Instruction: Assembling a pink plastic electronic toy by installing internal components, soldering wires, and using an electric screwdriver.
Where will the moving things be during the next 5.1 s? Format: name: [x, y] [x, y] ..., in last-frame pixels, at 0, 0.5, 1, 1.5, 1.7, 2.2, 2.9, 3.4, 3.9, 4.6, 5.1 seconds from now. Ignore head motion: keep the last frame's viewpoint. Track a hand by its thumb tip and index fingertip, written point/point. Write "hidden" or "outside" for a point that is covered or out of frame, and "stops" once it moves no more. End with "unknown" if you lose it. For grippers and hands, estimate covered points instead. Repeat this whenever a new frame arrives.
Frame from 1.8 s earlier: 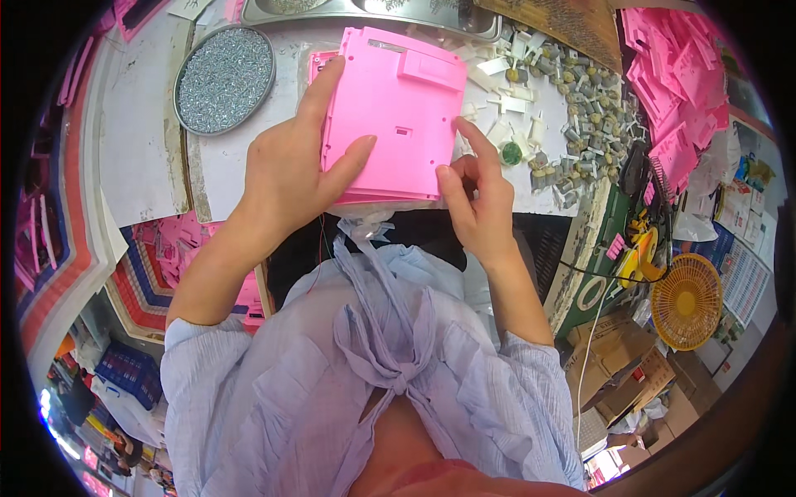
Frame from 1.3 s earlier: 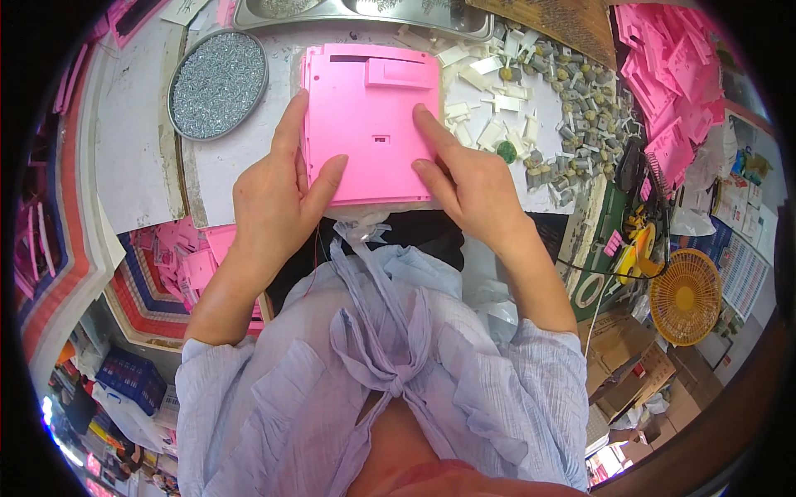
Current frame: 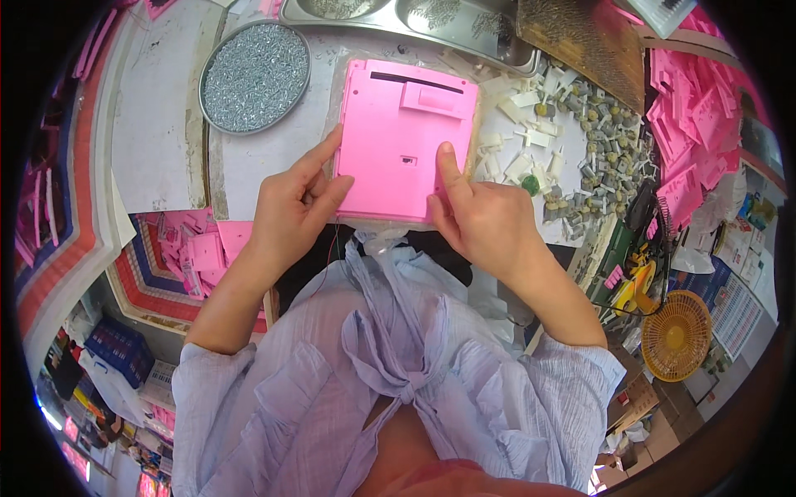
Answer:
left hand: [343, 184]/[338, 127] [350, 183]/[349, 128] [343, 185]/[384, 149] [349, 184]/[382, 149] [358, 176]/[382, 149] [244, 74]/[238, 75] [347, 86]/[337, 83] [310, 76]/[293, 64] [258, 67]/[248, 69] [393, 170]/[393, 158] [417, 193]/[428, 183]
right hand: [435, 200]/[440, 147] [447, 188]/[455, 145] [479, 144]/[479, 136] [467, 128]/[479, 132] [468, 59]/[477, 57] [265, 45]/[278, 40] [517, 94]/[510, 88] [468, 84]/[471, 79] [300, 53]/[312, 46] [463, 146]/[461, 132] [483, 153]/[486, 139]

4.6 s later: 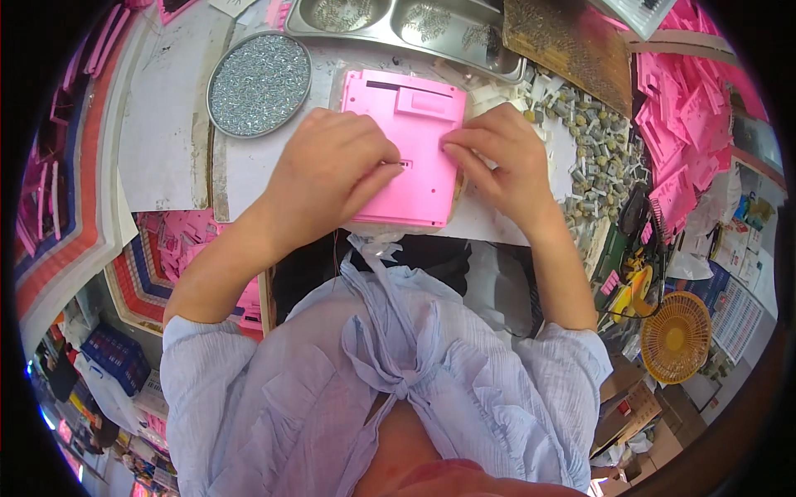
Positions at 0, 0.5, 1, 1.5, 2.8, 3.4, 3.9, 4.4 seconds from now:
gray electric screwdriver: hidden hidden hidden [524, 48] [608, 259] [593, 299] [544, 328] [554, 289]
left hand: [387, 173]/[387, 161] [410, 196]/[421, 186] [403, 196]/[418, 186] [396, 188]/[384, 184] [258, 78]/[246, 80] [367, 175]/[371, 156] [394, 197]/[400, 184] [399, 199]/[403, 185]
right hand: [454, 151]/[451, 136] [474, 157]/[476, 143] [519, 130]/[522, 125] outside [585, 297]/[565, 214] [534, 330]/[527, 261] [463, 312]/[469, 277] [457, 274]/[465, 238]

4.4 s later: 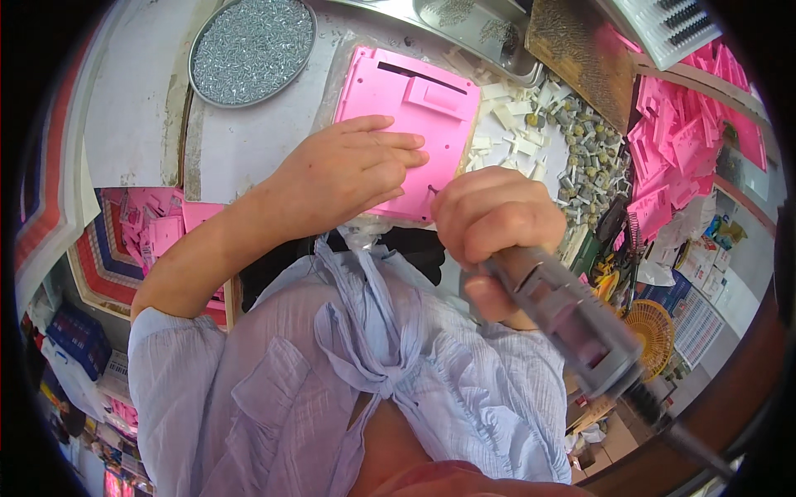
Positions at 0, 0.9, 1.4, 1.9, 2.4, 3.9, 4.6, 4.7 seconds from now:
pink plastic back cover: [405, 133] [407, 133] [399, 126] [362, 132] stops
gray electric screwdriver: [560, 311] [635, 119] [652, 209] [616, 92] outside [556, 333] [449, 228] [450, 240]
left hand: [392, 192]/[400, 178] [391, 200]/[392, 189] [379, 164]/[383, 145] [338, 121]/[332, 97] [261, 56]/[253, 56] [328, 172]/[323, 159] [280, 163]/[254, 169] [291, 164]/[266, 171]
right hand: [475, 294]/[480, 253] [550, 87]/[536, 74] [628, 327]/[576, 193] [603, 200]/[502, 67] outside [563, 430]/[473, 260] [298, 230]/[332, 174] [299, 226]/[318, 187]

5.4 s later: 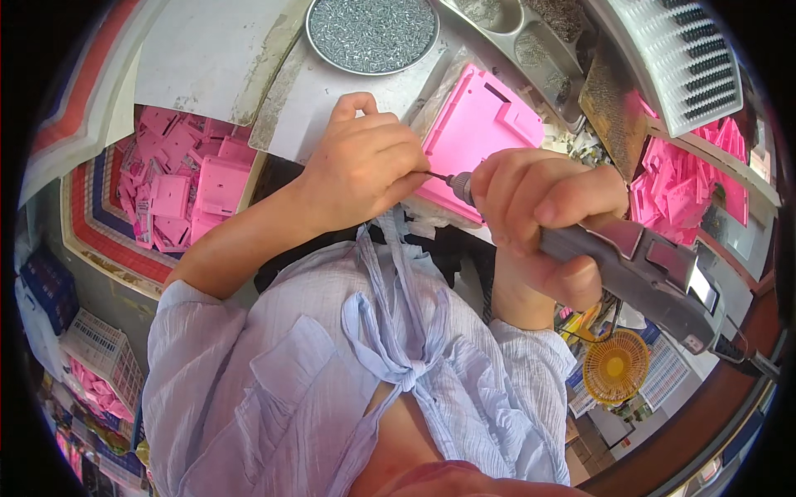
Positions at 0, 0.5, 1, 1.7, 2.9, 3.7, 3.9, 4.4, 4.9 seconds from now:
pink plastic back cover: [479, 139] [481, 137] [495, 153] [487, 152] hidden hidden hidden hidden hidden
gray electric screwdriver: [622, 263] [550, 297] [650, 283] [630, 276] [677, 231] [680, 126] stops
pink toy housing with circuit board: hidden hidden hidden hidden hidden hidden [583, 98] [474, 144] [475, 140]
left hand: [414, 177]/[426, 163] [408, 174]/[439, 167] [449, 170]/[495, 168] [455, 173]/[485, 168] [228, 147]/[226, 152] unknown
right hand: [585, 299]/[554, 217] [444, 279]/[455, 227] [633, 273]/[626, 231] [594, 251]/[592, 233] [653, 226]/[656, 177] [631, 220]/[657, 209] [599, 130]/[543, 75] [502, 172]/[511, 162] [511, 138]/[517, 149]

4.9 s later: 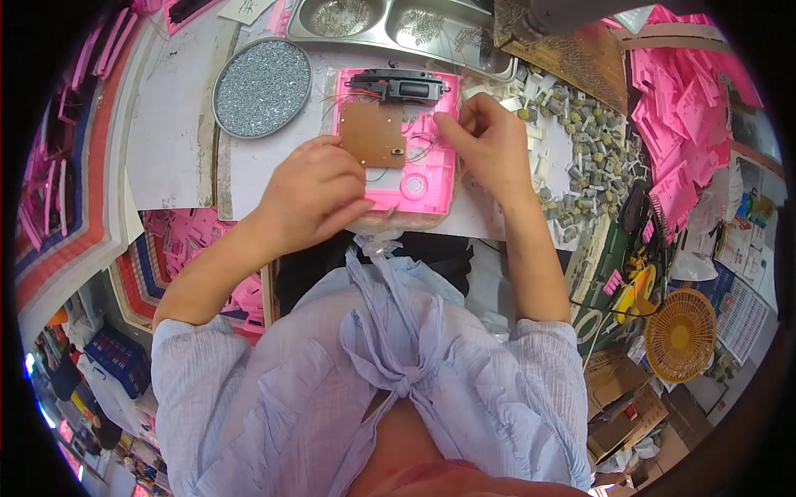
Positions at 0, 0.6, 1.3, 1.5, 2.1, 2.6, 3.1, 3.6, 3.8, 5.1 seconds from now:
left hand: [358, 202]/[357, 192] [407, 217]/[408, 204] [383, 227]/[390, 210] [370, 229]/[376, 215] [382, 234]/[415, 218] [393, 207]/[410, 161] [394, 244]/[420, 216] [325, 222]/[317, 222] [331, 267]/[328, 260] [331, 225]/[335, 211]
right hand: [446, 121]/[462, 129] [459, 181]/[458, 167] [436, 230]/[436, 220] [430, 233]/[430, 224] [438, 228]/[433, 214] [446, 196]/[441, 176] [431, 278]/[419, 248] [352, 228]/[342, 197] [346, 227]/[339, 206] [574, 74]/[577, 68]

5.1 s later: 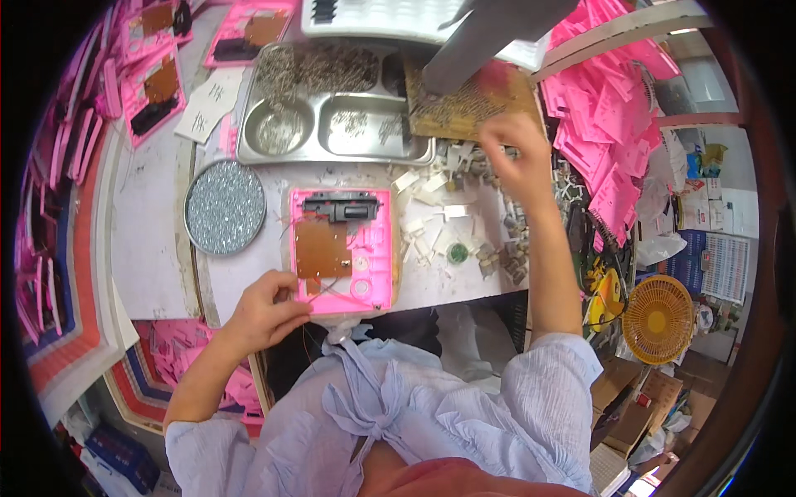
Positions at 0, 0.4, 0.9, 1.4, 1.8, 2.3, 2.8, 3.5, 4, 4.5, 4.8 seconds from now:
small round black speaker: hidden hidden [375, 272] [364, 286] stops
white plastic latch: hidden hidden hidden hidden hidden [459, 226] [444, 216] [388, 258] [400, 307] [461, 279] [443, 266]
left hand: [305, 320]/[306, 308] [306, 325]/[308, 315] [306, 320]/[308, 307] [302, 325]/[308, 309] [331, 178]/[330, 167] [376, 122]/[367, 115] [371, 104]/[368, 99] [356, 255]/[362, 257] [383, 299]/[385, 316] [374, 248]/[367, 239] [372, 253]/[366, 245]
right hand: [483, 136]/[484, 129] [512, 12]/[516, 2] [392, 267]/[387, 251] [397, 274]/[396, 262] [462, 210]/[459, 197] [465, 235]/[464, 222] [449, 223]/[445, 207] [381, 267]/[376, 243] [415, 321]/[412, 303] [460, 293]/[456, 269] [443, 282]/[439, 257]

